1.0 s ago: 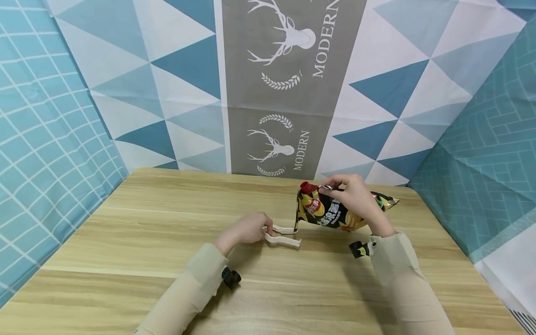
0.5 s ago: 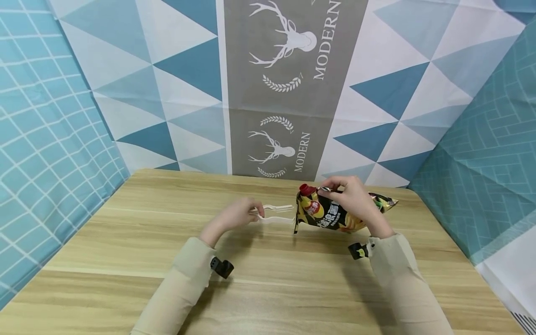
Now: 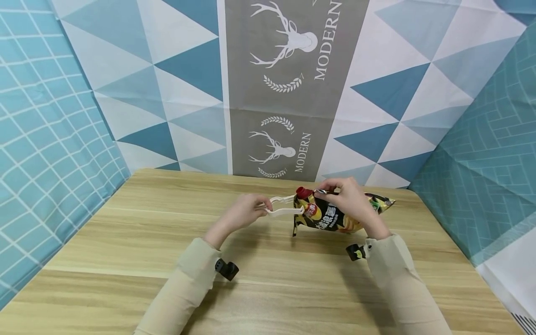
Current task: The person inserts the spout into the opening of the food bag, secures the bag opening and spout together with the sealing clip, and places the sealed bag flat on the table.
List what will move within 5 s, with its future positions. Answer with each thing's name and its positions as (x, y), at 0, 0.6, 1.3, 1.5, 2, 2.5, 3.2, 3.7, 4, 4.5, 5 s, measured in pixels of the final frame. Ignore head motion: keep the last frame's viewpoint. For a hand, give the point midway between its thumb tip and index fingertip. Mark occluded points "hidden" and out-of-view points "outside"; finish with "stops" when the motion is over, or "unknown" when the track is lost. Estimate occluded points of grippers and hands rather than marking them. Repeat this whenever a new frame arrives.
black and yellow chip bag: (332, 215) (328, 215) (324, 214) (323, 214) (322, 214) (321, 212) (321, 210) (321, 210) (322, 211) stops
white plastic sealing clip: (284, 209) (295, 203) (304, 200) (305, 200) (305, 199) stops
red plastic spout: (304, 194) (299, 194) (296, 194) (296, 194) (294, 195) (294, 193) (294, 191) (294, 191) (295, 189) (295, 188) (298, 192)
left hand: (265, 213) (277, 210) (283, 201) (284, 199) (285, 199) (283, 199) (282, 201) (287, 200) stops
right hand: (311, 195) (308, 194) (311, 193) (309, 194) (307, 194) (312, 186) (311, 184) (312, 182) (312, 178) (317, 182) (320, 184)

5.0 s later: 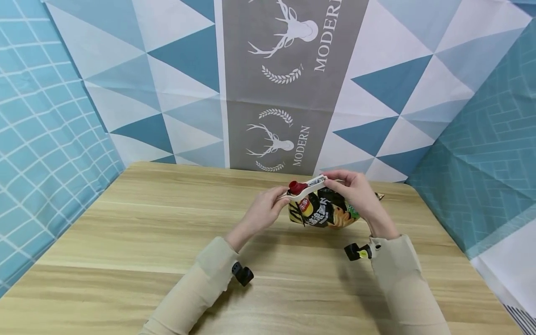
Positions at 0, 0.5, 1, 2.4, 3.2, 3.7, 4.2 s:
black and yellow chip bag: (324, 208) (323, 209) (320, 207) (307, 215) (302, 227) (301, 230) (300, 233)
white plastic sealing clip: (306, 191) (304, 190) (301, 185) (286, 180) (278, 191) (275, 196) (272, 200)
red plastic spout: (296, 187) (295, 186) (292, 181) (276, 176) (272, 187) (272, 192) (272, 196)
left hand: (287, 195) (286, 195) (283, 195) (266, 189) (258, 200) (255, 202) (253, 205)
right hand: (319, 179) (316, 178) (315, 173) (327, 192) (324, 202) (324, 208) (323, 214)

